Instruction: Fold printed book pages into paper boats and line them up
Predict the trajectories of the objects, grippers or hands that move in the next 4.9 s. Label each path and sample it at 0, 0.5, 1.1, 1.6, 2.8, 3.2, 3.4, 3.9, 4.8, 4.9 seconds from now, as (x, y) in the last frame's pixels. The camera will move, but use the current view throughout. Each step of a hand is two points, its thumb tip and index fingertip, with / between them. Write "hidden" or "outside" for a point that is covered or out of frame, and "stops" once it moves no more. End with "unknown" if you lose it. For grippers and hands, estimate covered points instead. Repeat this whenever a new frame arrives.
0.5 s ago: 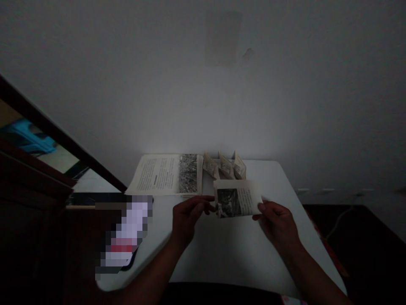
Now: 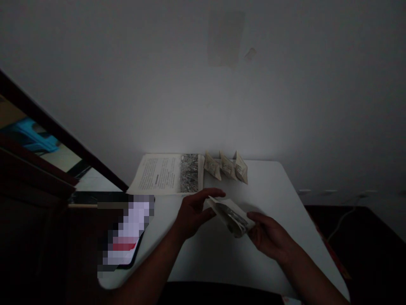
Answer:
printed book page with a photo: (232, 217) (231, 216) (236, 231) (236, 233) (238, 233) (238, 234) (237, 234) (236, 234) (230, 239) (232, 242)
left hand: (220, 210)/(222, 195) (216, 202)/(217, 199) (227, 211)/(227, 210) (227, 211)/(227, 213) (226, 211)/(227, 212) (226, 211)/(226, 213) (227, 210)/(228, 210) (225, 209)/(224, 212) (219, 205)/(219, 209) (220, 205)/(220, 209)
right hand: (246, 216)/(247, 217) (247, 211)/(242, 218) (250, 211)/(249, 207) (251, 212)/(250, 208) (252, 211)/(249, 208) (251, 211)/(249, 208) (251, 211)/(250, 207) (250, 211)/(250, 210) (246, 208)/(240, 207) (246, 208)/(240, 206)

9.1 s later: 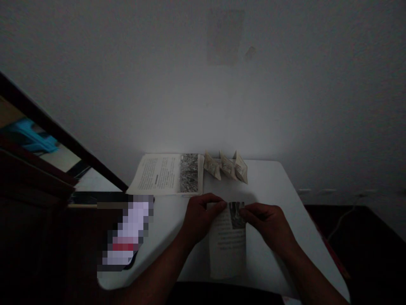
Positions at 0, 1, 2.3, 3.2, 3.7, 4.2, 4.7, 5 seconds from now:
printed book page with a photo: (228, 239) (228, 233) (227, 225) (226, 224) (227, 221) stops
left hand: (225, 204)/(225, 209) (221, 199)/(222, 202) (219, 196)/(219, 198) (217, 195)/(217, 197) stops
right hand: (240, 212)/(237, 214) (240, 217)/(233, 216) (238, 221)/(231, 222) (239, 223)/(233, 227) (240, 222)/(240, 235) (240, 226)/(237, 235) (240, 225)/(241, 238) (240, 226)/(239, 237)

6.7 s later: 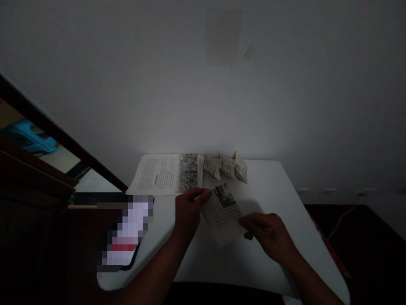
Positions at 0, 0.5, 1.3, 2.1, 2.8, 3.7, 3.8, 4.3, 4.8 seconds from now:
printed book page with a photo: (223, 215) (223, 215) (232, 206) (229, 207) stops
left hand: (211, 192)/(210, 193) (211, 192)/(210, 193) (213, 210)/(219, 209) (224, 232)/(223, 223) (210, 216)/(211, 214) (201, 209)/(207, 207) (213, 219)/(215, 216) (221, 231)/(223, 225) (221, 231)/(222, 224)
right hand: (241, 221)/(238, 227) (241, 221)/(239, 229) (253, 210)/(247, 204) (231, 227)/(229, 224) (229, 229)/(228, 226) (228, 228)/(227, 226) (227, 228)/(227, 226) (232, 220)/(232, 221) (254, 201)/(256, 205)

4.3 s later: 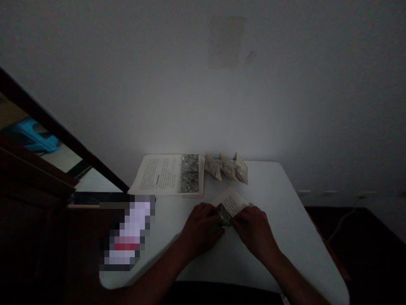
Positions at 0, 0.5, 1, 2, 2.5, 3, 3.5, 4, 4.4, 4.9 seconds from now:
printed book page with a photo: (230, 208) (229, 208) (226, 206) (223, 209) (232, 214) (233, 218) (227, 209) stops
left hand: (222, 231)/(224, 225) (222, 231)/(223, 224) (221, 230)/(220, 218) (199, 209)/(203, 200) (208, 211)/(212, 209) (208, 211)/(211, 209) (209, 208)/(205, 214) (211, 216)/(210, 221) (210, 216)/(211, 217) (210, 217)/(211, 217)
right hand: (233, 220)/(233, 222) (255, 202)/(256, 206) (247, 204)/(246, 204) (240, 202)/(245, 203) (245, 198)/(248, 202) (249, 226)/(253, 214) (229, 237)/(223, 232) (226, 236)/(223, 232) (227, 234)/(224, 232) (233, 226)/(229, 226)

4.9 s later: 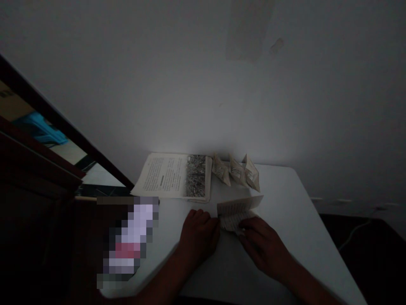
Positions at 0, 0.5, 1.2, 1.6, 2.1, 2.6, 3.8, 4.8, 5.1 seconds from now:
printed book page with a photo: (237, 217) (237, 213) (238, 211) (242, 214) (242, 214) (242, 212) stops
left hand: (217, 225)/(218, 225) (219, 222)/(218, 223) (221, 218)/(220, 220) (232, 240)/(241, 228) (233, 242)/(240, 226) (231, 243)/(239, 225) (233, 244)/(240, 226) (232, 245)/(238, 225) (233, 245)/(237, 223)
right hand: (244, 239)/(240, 238) (246, 229)/(243, 231) (247, 223)/(248, 229) (248, 221)/(249, 229) (248, 219)/(250, 231) (248, 218)/(248, 228) stops

